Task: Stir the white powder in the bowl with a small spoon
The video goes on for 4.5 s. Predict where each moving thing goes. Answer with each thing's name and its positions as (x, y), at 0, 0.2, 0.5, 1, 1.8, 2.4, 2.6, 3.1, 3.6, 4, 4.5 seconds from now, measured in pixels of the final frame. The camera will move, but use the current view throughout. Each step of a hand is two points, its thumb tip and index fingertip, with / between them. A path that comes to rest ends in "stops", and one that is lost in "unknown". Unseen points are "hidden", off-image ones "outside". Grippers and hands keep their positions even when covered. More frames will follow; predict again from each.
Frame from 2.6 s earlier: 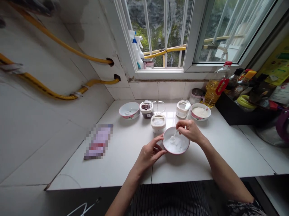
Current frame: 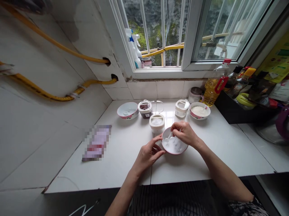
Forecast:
small white plastic spoon: (170, 136) (171, 135) (172, 135) (168, 118) (170, 134) (168, 136) (175, 132) (172, 135) (177, 133) (177, 134) (180, 134)
right hand: (176, 130)/(172, 134) (175, 130)/(173, 133) (178, 127)/(176, 128) (177, 116)/(176, 116) (175, 129)/(173, 131) (172, 130)/(169, 134) (179, 127)/(175, 128) (175, 131)/(171, 133) (181, 127)/(176, 131) (181, 128)/(177, 132) (182, 129)/(179, 133)

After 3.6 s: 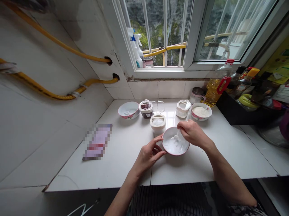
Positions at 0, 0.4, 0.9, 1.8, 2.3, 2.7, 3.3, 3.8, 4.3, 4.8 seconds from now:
small white plastic spoon: (177, 134) (178, 134) (181, 135) (180, 135) (174, 140) (175, 137) (175, 130) (165, 121) (175, 134) (172, 138)
right hand: (182, 128)/(177, 131) (182, 129)/(178, 133) (183, 129)/(180, 134) (185, 130)/(180, 134) (179, 134)/(175, 137) (181, 130)/(178, 133) (182, 122)/(180, 124) (173, 122)/(168, 124) (180, 128)/(177, 130) (177, 132)/(174, 135)

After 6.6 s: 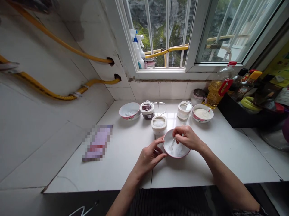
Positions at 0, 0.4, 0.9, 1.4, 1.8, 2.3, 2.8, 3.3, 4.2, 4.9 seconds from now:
small white plastic spoon: (173, 141) (175, 138) (173, 139) (174, 134) (166, 121) (179, 134) (173, 137) (172, 139) (173, 139) (167, 118)
right hand: (178, 136)/(175, 139) (180, 132)/(177, 135) (178, 134)/(175, 136) (181, 127)/(179, 128) (175, 123)/(171, 123) (183, 128)/(181, 131) (179, 131)/(176, 135) (178, 133)/(175, 135) (180, 131)/(177, 133) (177, 116)/(176, 117)

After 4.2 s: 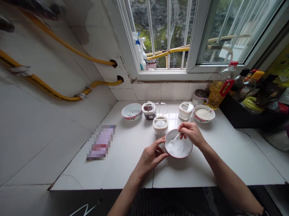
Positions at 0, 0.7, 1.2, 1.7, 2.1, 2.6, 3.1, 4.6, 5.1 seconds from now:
small white plastic spoon: (175, 139) (168, 118) (173, 124) (173, 142) (174, 139) (172, 120) (173, 124) (176, 139) (175, 130)
right hand: (181, 131)/(178, 133) (178, 116)/(177, 117) (182, 120)/(179, 121) (177, 136)/(175, 140) (180, 131)/(178, 134) (180, 119)/(179, 119) (183, 122)/(180, 123) (182, 131)/(179, 133) (183, 124)/(182, 125)

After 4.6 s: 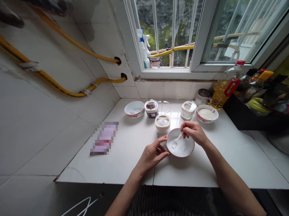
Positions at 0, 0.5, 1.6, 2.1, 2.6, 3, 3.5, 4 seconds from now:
small white plastic spoon: (178, 139) (177, 129) (178, 137) (175, 139) (178, 131) (170, 118) (180, 133) (178, 136)
right hand: (184, 130)/(181, 132) (185, 124)/(184, 124) (183, 130)/(181, 133) (180, 133)/(178, 135) (186, 125)/(184, 126) (179, 120)/(175, 121) (186, 127)/(183, 131) (183, 131)/(179, 134)

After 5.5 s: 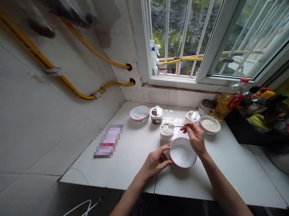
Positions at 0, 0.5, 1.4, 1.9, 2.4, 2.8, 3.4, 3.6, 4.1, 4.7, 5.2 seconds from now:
small white plastic spoon: (176, 127) (182, 136) (179, 146) (182, 145) (178, 147) (181, 146) (176, 127) (175, 128) (180, 151) (181, 149) (186, 151)
right hand: (186, 126)/(184, 126) (191, 132)/(187, 133) (186, 140)/(183, 142) (188, 139)/(184, 141) (183, 142)/(180, 146) (187, 139)/(185, 140) (183, 129)/(180, 128) (183, 132)/(177, 132) (184, 143)/(181, 147) (187, 142)/(184, 144) (187, 142)/(185, 147)

